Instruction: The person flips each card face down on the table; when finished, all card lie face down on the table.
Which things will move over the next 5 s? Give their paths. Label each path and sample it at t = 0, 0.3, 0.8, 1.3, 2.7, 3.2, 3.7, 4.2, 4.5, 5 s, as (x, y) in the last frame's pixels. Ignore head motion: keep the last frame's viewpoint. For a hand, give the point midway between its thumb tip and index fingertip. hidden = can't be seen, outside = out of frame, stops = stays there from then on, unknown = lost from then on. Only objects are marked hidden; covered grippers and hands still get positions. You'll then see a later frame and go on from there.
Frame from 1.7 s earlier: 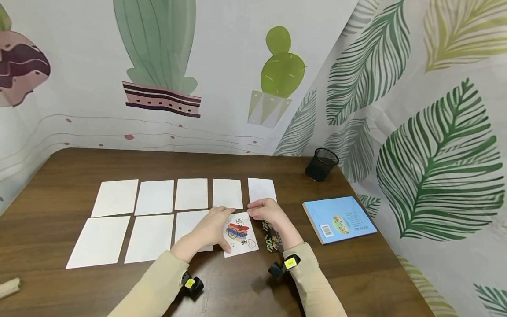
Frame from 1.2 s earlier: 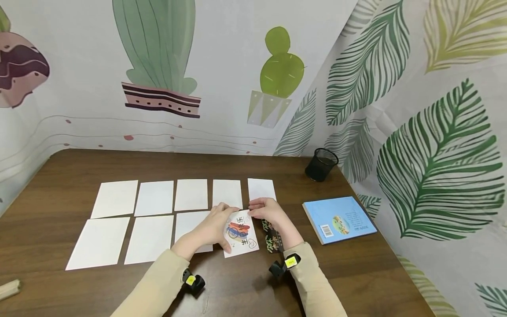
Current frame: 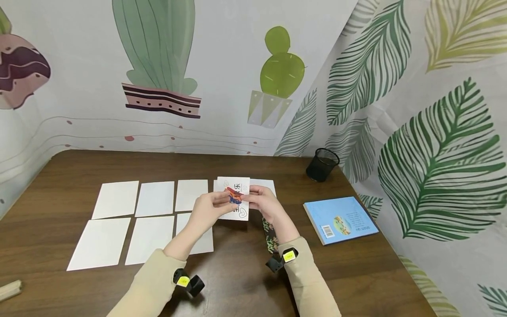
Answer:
white card with red and blue illustration: (234, 198) (232, 197) (229, 195) (232, 197) (235, 224) (234, 229) stops
left hand: (234, 199) (234, 200) (235, 197) (230, 197) (219, 216) (218, 222) (218, 222) (222, 215) (234, 215) (254, 217)
right hand: (241, 194) (235, 193) (233, 192) (237, 190) (250, 210) (248, 215) (248, 214) (251, 211) (258, 209) (286, 210)

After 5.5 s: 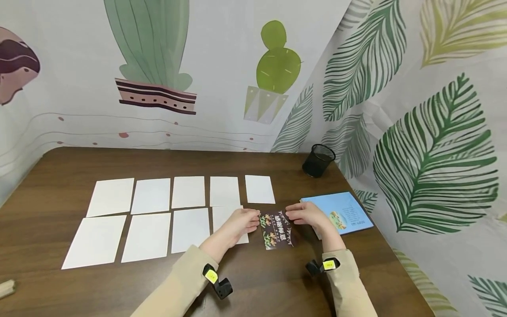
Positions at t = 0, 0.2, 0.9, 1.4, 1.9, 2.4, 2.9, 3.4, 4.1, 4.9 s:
dark floral card with white back: (276, 230) (275, 230) (274, 224) (274, 223) (271, 214) (257, 202) (247, 193) (251, 196) (256, 205) (265, 221)
left hand: (259, 214) (258, 213) (254, 212) (254, 212) (250, 203) (252, 198) (251, 192) (247, 195) (245, 206) (248, 212)
right hand: (287, 212) (285, 211) (282, 207) (277, 213) (276, 202) (262, 191) (250, 184) (252, 184) (269, 195) (277, 210)

